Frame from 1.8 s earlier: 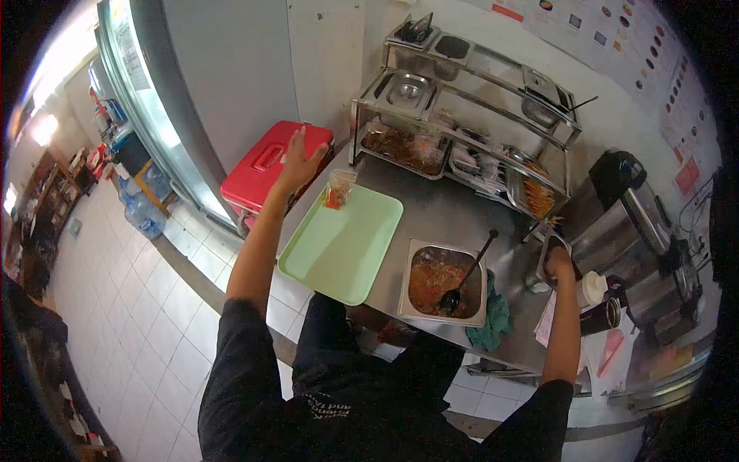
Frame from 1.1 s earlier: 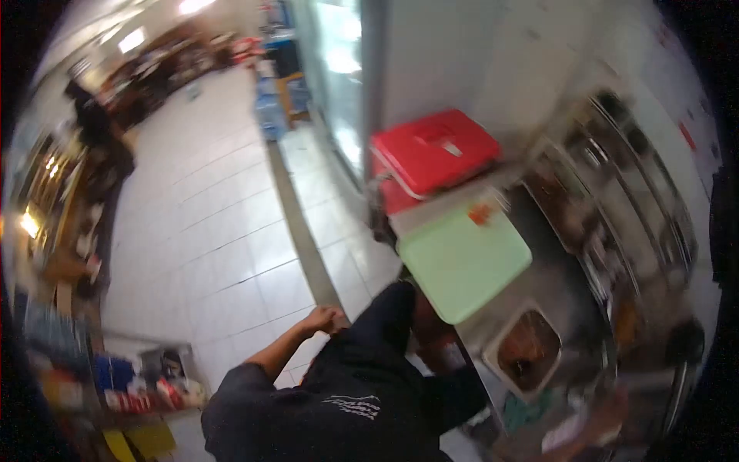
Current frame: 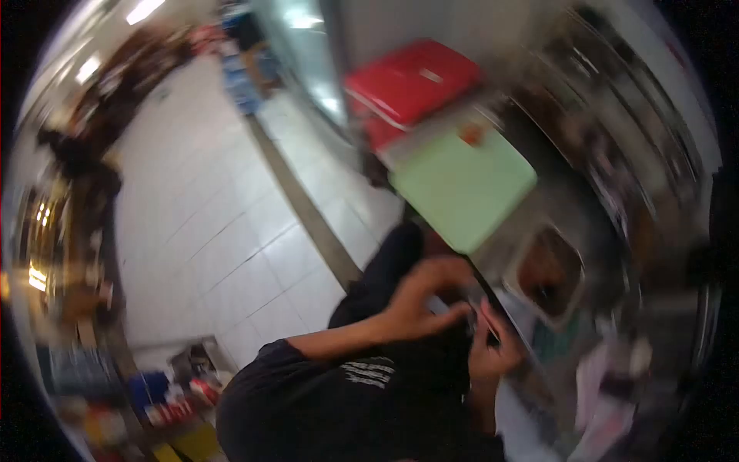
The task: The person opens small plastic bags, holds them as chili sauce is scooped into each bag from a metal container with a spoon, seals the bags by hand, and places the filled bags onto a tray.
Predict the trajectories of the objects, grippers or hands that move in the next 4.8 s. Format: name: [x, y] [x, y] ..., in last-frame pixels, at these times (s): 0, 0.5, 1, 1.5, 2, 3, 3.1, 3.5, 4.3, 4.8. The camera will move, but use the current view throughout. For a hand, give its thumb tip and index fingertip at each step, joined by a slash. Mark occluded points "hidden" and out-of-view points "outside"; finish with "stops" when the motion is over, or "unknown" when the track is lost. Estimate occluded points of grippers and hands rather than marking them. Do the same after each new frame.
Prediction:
small clear plastic bag: [471, 310] [487, 304] [460, 311] [456, 292] [449, 295] [455, 294] [454, 295] [448, 290] [439, 293] [451, 292]
left hand: [464, 303]/[468, 281] [464, 299]/[444, 290] [452, 321]/[433, 299] [450, 310]/[441, 312] [441, 305]/[431, 311] [444, 305]/[437, 307] [445, 303]/[436, 308] [434, 303]/[424, 306] [433, 310]/[461, 282] [444, 307]/[460, 280]
right hand: [478, 320]/[481, 309] [479, 315]/[485, 303] [461, 334]/[467, 320] [443, 319]/[450, 316] [443, 312]/[446, 311] [434, 314]/[439, 314] [436, 314]/[440, 313] [446, 306]/[454, 304] [433, 308]/[431, 310] [458, 324]/[470, 307]

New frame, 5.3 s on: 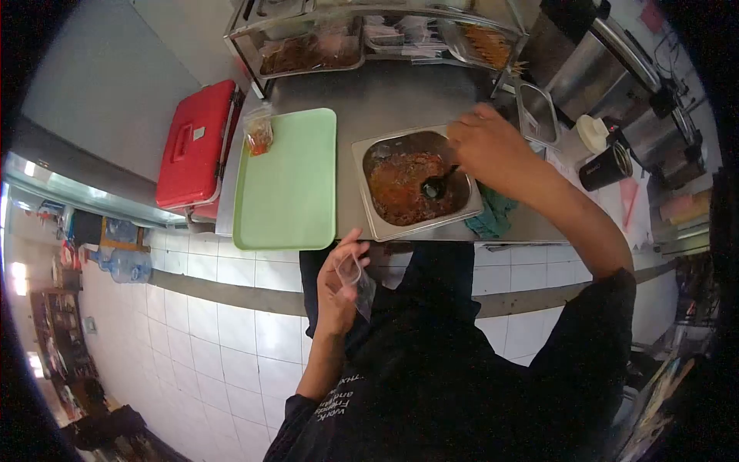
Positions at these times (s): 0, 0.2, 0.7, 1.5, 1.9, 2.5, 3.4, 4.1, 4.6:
black plastic spoon: [450, 172] [463, 197] [442, 148] [429, 215] [443, 189] [428, 198] [450, 176] [475, 133] [452, 156]
small clear plastic bag: [357, 283] [370, 271] [365, 258] [358, 262] [341, 261] [362, 270] [334, 231] [397, 173] [397, 169]
left hand: [352, 288]/[357, 242] [340, 255]/[367, 225] [336, 241]/[362, 212] [335, 247]/[361, 218] [336, 252]/[338, 221] [339, 256]/[363, 225] [351, 241]/[325, 200] [418, 182]/[386, 144] [423, 180]/[386, 140]
right hand: [468, 159]/[467, 158] [480, 191]/[477, 186] [456, 161]/[447, 150] [446, 219]/[434, 210] [457, 193]/[451, 188] [438, 204]/[441, 197] [461, 179]/[462, 180] [495, 144]/[497, 143] [469, 167]/[476, 160]

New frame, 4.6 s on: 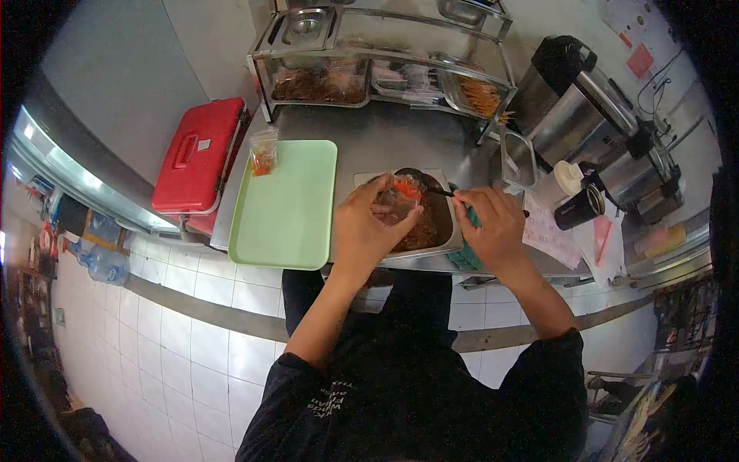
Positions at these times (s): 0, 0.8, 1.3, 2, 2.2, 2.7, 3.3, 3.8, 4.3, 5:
black plastic spoon: [445, 193] [444, 201] [466, 179] [461, 199] stops
small clear plastic bag: [396, 201] [395, 205] [395, 199] [393, 223] [398, 225] [395, 226] [272, 191] [262, 164] stops
left hand: [417, 212]/[389, 176] [414, 209]/[387, 175] [413, 213]/[387, 174] [371, 220]/[372, 210] [381, 228]/[375, 229] [391, 227]/[380, 229] [268, 179]/[270, 177] [257, 148]/[246, 126] [257, 154]/[248, 131] [252, 156]/[241, 134]
right hand: [457, 203]/[464, 197] [463, 219]/[460, 202] [473, 202]/[477, 184] [411, 215]/[404, 211] [407, 215]/[400, 216] [396, 218]/[392, 217] [498, 148]/[502, 140] [507, 156]/[507, 156] [513, 163]/[519, 162] [530, 162]/[541, 148]

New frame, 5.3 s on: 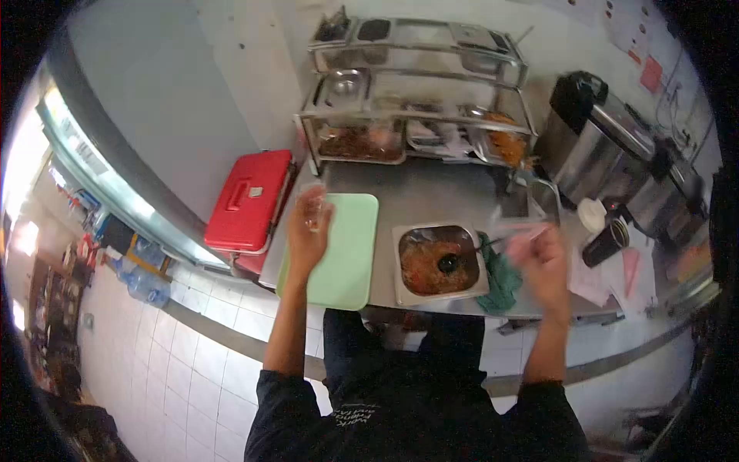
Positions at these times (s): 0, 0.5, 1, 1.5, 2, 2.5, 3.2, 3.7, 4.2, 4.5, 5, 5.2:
small clear plastic bag: [512, 231] [391, 358] [375, 335] [381, 329] [402, 327] [391, 328] [397, 333] [384, 336] [384, 327] [375, 333] [379, 339] [380, 348]
left hand: [332, 214]/[321, 192] [374, 364]/[378, 359] [380, 360]/[371, 351] [395, 351]/[385, 347] [389, 344]/[387, 351] [381, 344]/[379, 355] [384, 349]/[384, 361] [384, 347]/[380, 359] [378, 340]/[374, 354] [369, 336]/[366, 350] [371, 339]/[366, 353] [372, 344]/[360, 357]
right hand: [511, 248]/[519, 244] [390, 361]/[385, 344] [380, 375]/[381, 348] [400, 358]/[398, 339] [395, 358]/[397, 351] [391, 350]/[397, 342] [391, 357]/[396, 354] [388, 352]/[390, 338] [395, 342]/[393, 337] [388, 351]/[385, 338] [387, 343]/[387, 334] [393, 357]/[390, 354]

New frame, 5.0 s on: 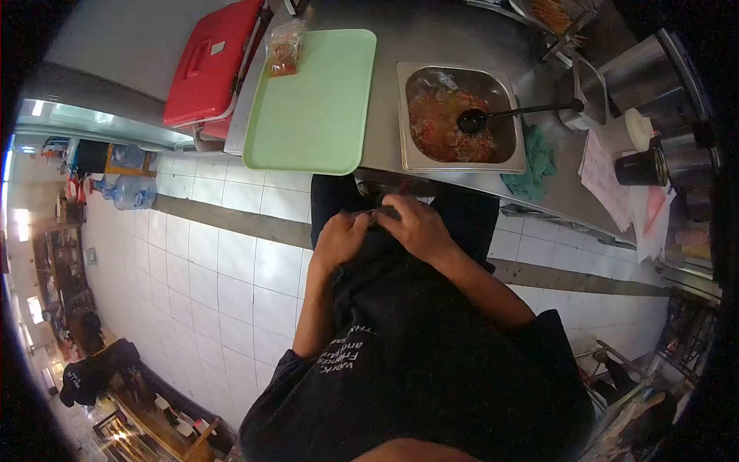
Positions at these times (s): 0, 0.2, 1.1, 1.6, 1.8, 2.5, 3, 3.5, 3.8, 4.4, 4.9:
black plastic spoon: [510, 112] [510, 112] [510, 112] [510, 112] [510, 112] [479, 83] [468, 141] [473, 142] [480, 141] [471, 145] [499, 137]
small clear plastic bag: [374, 214] [375, 224] [367, 222] [371, 210] [367, 201] [388, 200] [382, 186] [385, 191] [386, 190] [385, 194] [366, 187]
left hand: [364, 214]/[359, 230] [366, 220]/[351, 234] [376, 248]/[376, 193] [387, 221]/[376, 185] [383, 220]/[363, 176] [356, 170]/[390, 144] [334, 149]/[381, 133] [335, 157]/[386, 138] [339, 156]/[383, 137] [342, 159]/[385, 140] [366, 179]/[361, 138]
right hand: [384, 221]/[385, 209] [391, 235]/[387, 230] [386, 241]/[382, 236] [398, 243]/[399, 210] [529, 102]/[541, 71] [501, 93]/[495, 85] [494, 143]/[487, 139] [499, 144]/[498, 142] [505, 144]/[504, 139] [495, 153]/[499, 147] [523, 146]/[519, 142]

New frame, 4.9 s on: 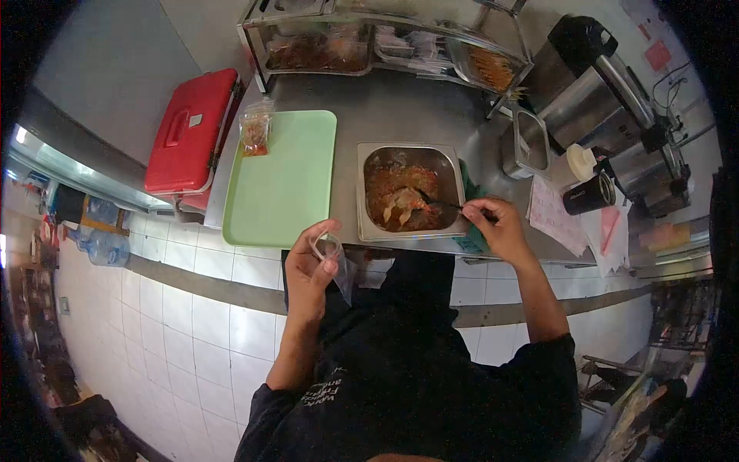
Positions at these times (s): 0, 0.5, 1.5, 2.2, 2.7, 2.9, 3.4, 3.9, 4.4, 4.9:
black plastic spoon: [445, 204] [424, 231] [456, 219] [481, 169] [465, 181] [463, 182] [461, 186] [458, 185] [477, 167] hidden
small clear plastic bag: [335, 263] [333, 244] [355, 218] [406, 182] [404, 178] [406, 177] [404, 178] [402, 177] [402, 175] [413, 178]
left hand: [334, 259]/[328, 222] [349, 252]/[324, 213] [379, 234]/[342, 183] [426, 195]/[401, 155] [423, 192]/[396, 149] [426, 191]/[398, 150] [421, 187]/[395, 147] [421, 189]/[396, 147] [418, 186]/[391, 142] [429, 194]/[402, 145]
right hand: [465, 210]/[462, 207] [446, 241]/[444, 229] [472, 228]/[474, 224] [504, 191]/[510, 181] [485, 197]/[493, 186] [483, 197]/[491, 184] [478, 203]/[488, 189] [480, 203]/[486, 188] [493, 192]/[502, 179] [424, 196]/[428, 167]

